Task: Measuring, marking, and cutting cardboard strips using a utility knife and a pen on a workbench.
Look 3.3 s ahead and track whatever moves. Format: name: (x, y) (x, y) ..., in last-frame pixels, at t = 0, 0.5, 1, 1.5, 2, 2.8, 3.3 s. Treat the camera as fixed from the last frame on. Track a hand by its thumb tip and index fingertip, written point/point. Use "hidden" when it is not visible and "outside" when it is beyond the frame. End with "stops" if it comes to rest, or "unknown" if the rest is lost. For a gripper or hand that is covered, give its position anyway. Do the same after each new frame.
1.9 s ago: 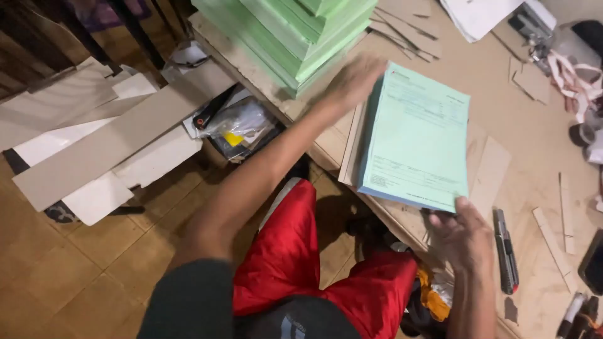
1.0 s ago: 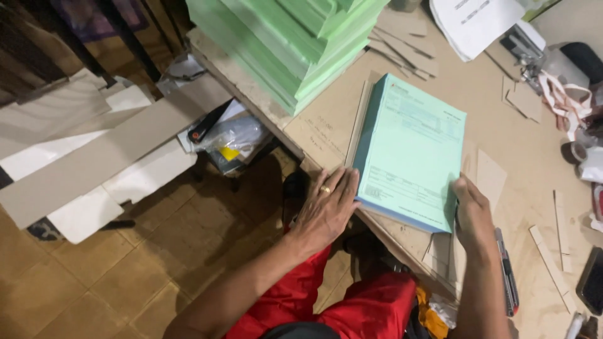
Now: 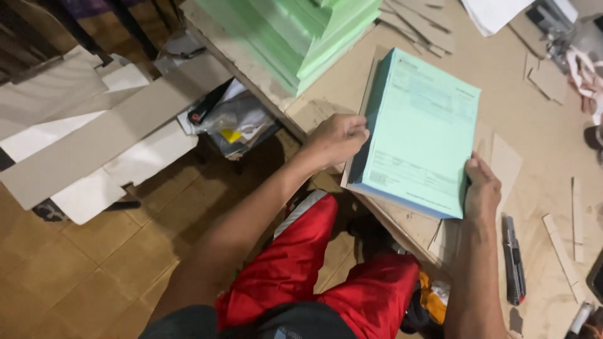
pad of green delivery receipts: (417, 134) (418, 133) (418, 131) (419, 136) (424, 143) (430, 144) (430, 144)
wider marked cardboard strip: (562, 257) (562, 257) (562, 257) (562, 257) (562, 257) (562, 257) (562, 244)
left hand: (367, 134)/(366, 120) (375, 141)/(364, 120) (370, 142)/(366, 120) (373, 143)/(366, 121) (397, 153)/(379, 130) (386, 172)/(368, 145) (392, 178)/(374, 163)
right hand: (469, 162)/(472, 154) (470, 160)/(471, 152) (459, 159)/(444, 163) (463, 166)/(467, 154) (460, 167)/(466, 153) (570, 321)/(572, 313) (571, 288)/(578, 255)

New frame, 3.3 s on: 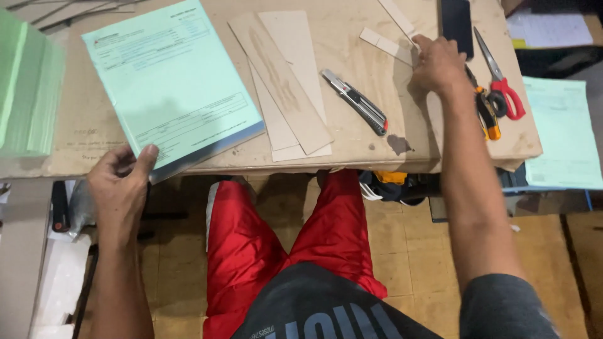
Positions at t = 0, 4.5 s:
left hand: (152, 147)/(144, 145) (111, 132)/(97, 105)
right hand: (425, 75)/(414, 43) (385, 136)/(408, 157)

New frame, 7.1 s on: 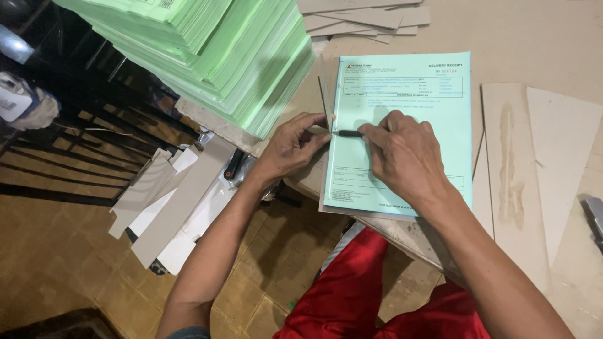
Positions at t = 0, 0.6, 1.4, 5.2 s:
black and gray marker pen: (363, 135) (365, 126) (595, 202) hidden
wider marked cardboard strip: (325, 104) (325, 104) (253, 132) (312, 140)
left hand: (329, 135)/(333, 117) (329, 134)/(333, 117) (298, 184)/(311, 160) (322, 180)/(321, 176)
right hand: (375, 137)/(361, 134) (375, 130)/(363, 128) (596, 217)/(585, 198) unknown

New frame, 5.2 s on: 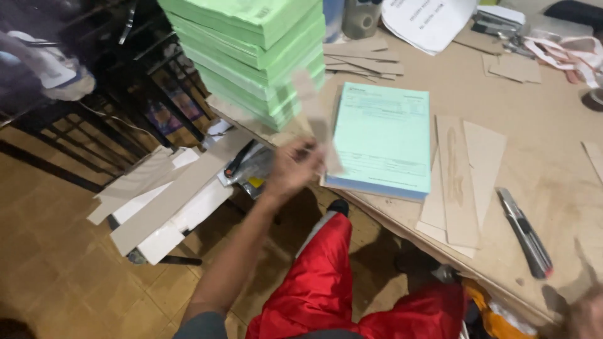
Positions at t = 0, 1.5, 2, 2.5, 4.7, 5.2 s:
black and gray marker pen: hidden outside (556, 247) outside hidden hidden
wider marked cardboard strip: (317, 121) (322, 161) (357, 178) (461, 174) hidden hidden
narrow marked cardboard strip: (594, 160) outside (593, 210) outside (321, 93) (324, 90)
left hand: (320, 151)/(320, 149) (321, 193)/(321, 182) (353, 208)/(353, 195) (458, 209)/(449, 184) (321, 125)/(323, 107) (324, 121)/(325, 109)

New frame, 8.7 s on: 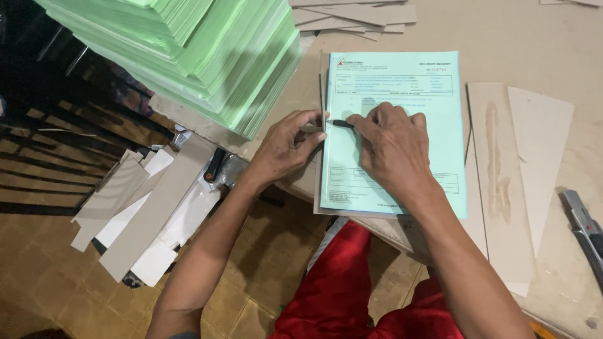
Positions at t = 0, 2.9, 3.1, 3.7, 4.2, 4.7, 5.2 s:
black and gray marker pen: (356, 126) outside stops
narrow marked cardboard strip: (321, 100) (407, 323) outside outside outside (580, 233) outside
utility knife: (586, 235) (586, 235) (586, 235) (586, 235) outside outside outside
pile of wide cardboard pieces: (504, 179) (504, 179) (504, 179) (504, 179) (504, 179) (492, 171) (544, 181)
left hand: (326, 132)/(327, 112) outside outside outside (471, 302)/(484, 278) (488, 276)/(483, 239) (522, 286)/(523, 243)
right hand: (369, 133)/(350, 126) outside outside outside (583, 284)/outside (569, 248)/(585, 224) outside

